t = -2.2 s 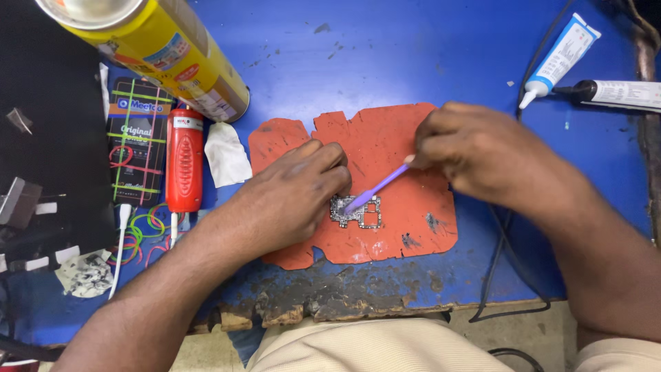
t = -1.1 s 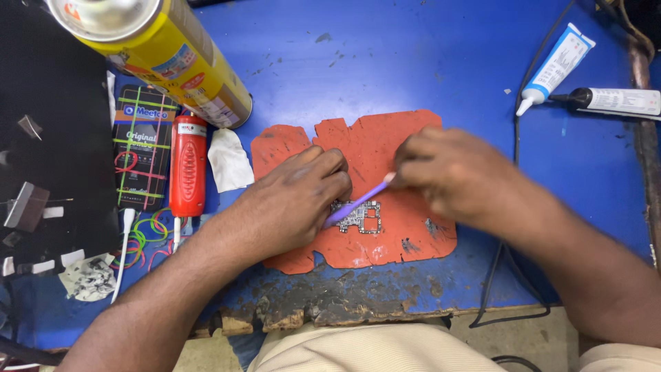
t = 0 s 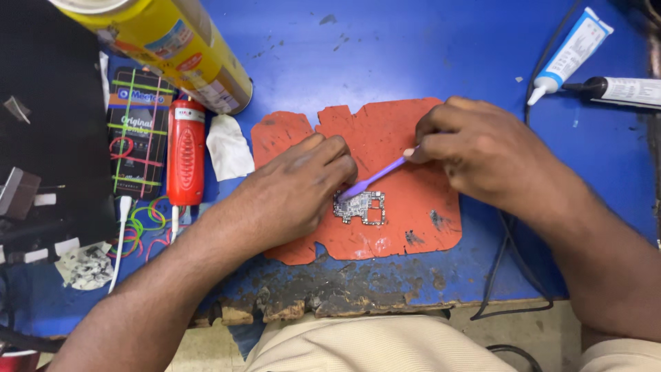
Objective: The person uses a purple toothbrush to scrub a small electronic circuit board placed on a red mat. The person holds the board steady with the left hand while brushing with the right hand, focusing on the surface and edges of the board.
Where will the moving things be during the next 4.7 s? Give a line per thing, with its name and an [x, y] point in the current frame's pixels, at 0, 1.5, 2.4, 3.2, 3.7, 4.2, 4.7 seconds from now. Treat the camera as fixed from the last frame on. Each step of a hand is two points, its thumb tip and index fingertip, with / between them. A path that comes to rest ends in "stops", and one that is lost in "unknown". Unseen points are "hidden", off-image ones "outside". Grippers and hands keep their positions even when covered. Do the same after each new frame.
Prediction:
purple toothbrush: [406, 159] [410, 161] [412, 168] [405, 169] [406, 175] [400, 173] [333, 155]
left hand: [331, 190]/[345, 178] [328, 188]/[352, 171] [328, 191]/[351, 174] [326, 195]/[353, 178] [328, 195]/[353, 179] [333, 156]/[368, 125] [306, 162]/[322, 155]
right hand: [430, 164]/[412, 158] [434, 164]/[414, 162] [439, 171]/[418, 165] [446, 175]/[416, 169] [441, 179]/[405, 173] [414, 170]/[415, 160] [430, 126]/[439, 113]

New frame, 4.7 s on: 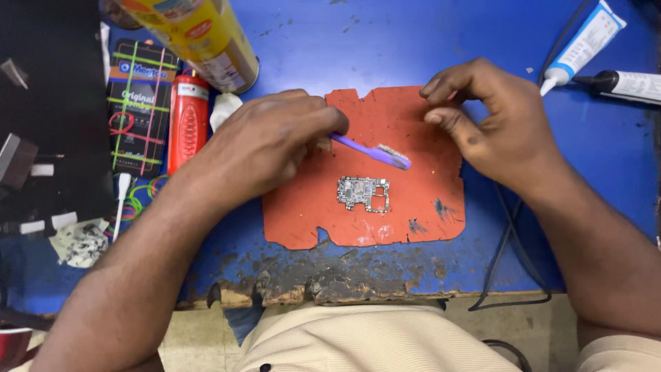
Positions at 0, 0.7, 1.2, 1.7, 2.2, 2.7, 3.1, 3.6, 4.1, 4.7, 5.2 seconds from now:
purple toothbrush: [333, 136] [318, 157] [313, 151] [314, 149] [303, 143] [302, 142] [314, 154] [297, 143] [299, 145] [303, 149] [308, 156]
left hand: [305, 143]/[321, 136] [321, 153]/[322, 148] [321, 151]/[322, 148] [314, 150]/[317, 149] [315, 152]/[323, 148] [307, 149]/[308, 148] [314, 154]/[317, 151] [300, 151]/[311, 147] [305, 151]/[312, 148] [305, 155]/[312, 146] [310, 149]/[310, 149]
right hand: [430, 112]/[441, 97] [407, 163]/[389, 157] [410, 164]/[387, 156] [414, 165]/[387, 157] [413, 167]/[388, 161] [411, 166]/[388, 161] stops

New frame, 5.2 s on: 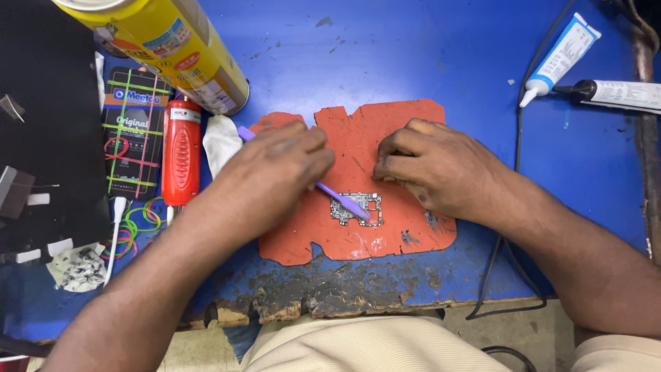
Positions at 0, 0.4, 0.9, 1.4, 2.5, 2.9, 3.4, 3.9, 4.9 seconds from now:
purple toothbrush: [306, 176] [302, 169] [312, 179] [300, 174] [311, 189] [313, 192] [297, 183] [299, 187] [292, 187]
left hand: [307, 169]/[307, 169] [308, 171]/[311, 169] [321, 181]/[327, 177] [309, 181]/[316, 178] [316, 193]/[324, 186] [317, 192]/[322, 186] [311, 188]/[313, 183] [308, 193]/[314, 188] [308, 191]/[310, 188]

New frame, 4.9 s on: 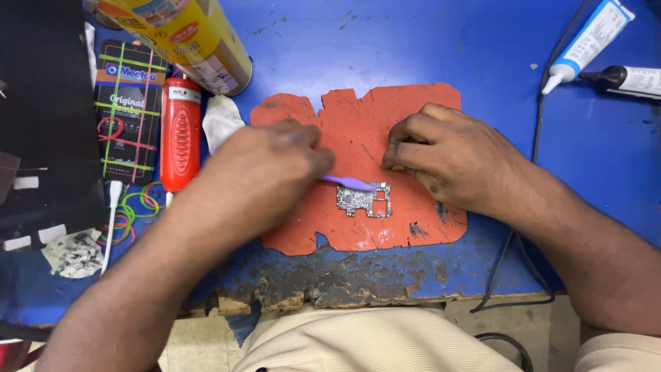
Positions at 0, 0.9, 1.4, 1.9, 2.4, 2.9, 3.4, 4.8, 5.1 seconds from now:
purple toothbrush: [292, 170] [312, 179] [284, 161] [363, 203] [526, 168] [430, 159] [430, 155] [420, 157] [420, 157]
left hand: [309, 175]/[312, 172] [322, 189]/[321, 181] [291, 166]/[298, 162] [371, 202]/[368, 195] [387, 223]/[379, 182] [353, 212]/[360, 170] [344, 204]/[362, 173] stops
right hand: [411, 171]/[391, 163] [413, 171]/[387, 163] [415, 172]/[389, 164] [406, 211]/[411, 175] [498, 182]/[479, 175] [442, 166]/[426, 158] [431, 179]/[413, 171] [429, 172]/[413, 171] [429, 173]/[411, 168]

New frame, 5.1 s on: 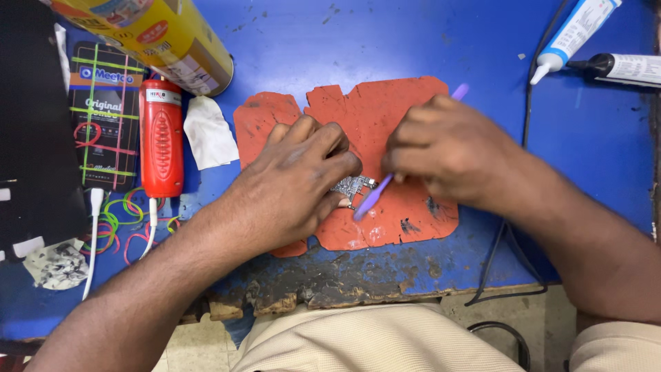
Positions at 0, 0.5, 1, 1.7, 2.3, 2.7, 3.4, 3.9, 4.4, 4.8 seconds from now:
purple toothbrush: [410, 153] [427, 131] [419, 142] [409, 147] [402, 159] [419, 132] [411, 149] [416, 133] [400, 156] [409, 141]
left hand: [336, 201]/[352, 171] [335, 203]/[351, 174] [335, 202]/[351, 173] [331, 199]/[353, 175] [327, 202]/[351, 175] [330, 202]/[353, 176] [331, 202]/[350, 173] [325, 193]/[350, 175] [323, 186]/[348, 169] [326, 184]/[346, 171]
right hand: [419, 169]/[401, 165] [423, 155]/[401, 149] [427, 164]/[405, 156] [406, 164]/[388, 164] [413, 169]/[396, 171] [413, 153]/[396, 154] [413, 171]/[400, 170] [407, 154]/[393, 155] [401, 170]/[389, 168] [402, 158]/[390, 158]

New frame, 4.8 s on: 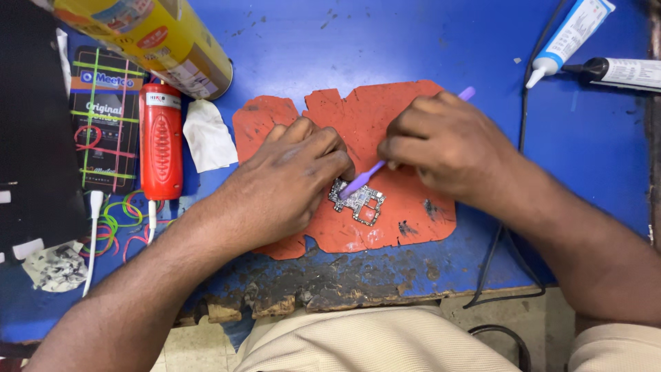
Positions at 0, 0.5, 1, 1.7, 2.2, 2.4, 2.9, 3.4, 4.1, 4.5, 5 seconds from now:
purple toothbrush: [406, 144] [395, 162] [398, 156] [398, 150] [392, 167] [408, 143] [400, 163] [427, 137] [421, 151] [412, 153] [414, 152]
small circuit board: [357, 202] [357, 201] [358, 202] [357, 201] [357, 201] [358, 201] [358, 202] [360, 193] stops
left hand: [324, 186]/[344, 173] [323, 184]/[343, 168] [327, 181]/[343, 168] [322, 178]/[343, 160] [327, 184]/[344, 164] [327, 184]/[345, 168] [323, 190]/[340, 169] [342, 219]/[337, 174] [347, 216]/[338, 171] stops
right hand: [399, 161]/[387, 161] [398, 182]/[383, 174] [400, 175]/[381, 170] [395, 170]/[380, 163] [395, 182]/[375, 174] [399, 162]/[386, 158] [410, 171]/[386, 171] [424, 152]/[418, 143] [408, 179]/[390, 169] [410, 177]/[390, 169] [414, 179]/[393, 170]

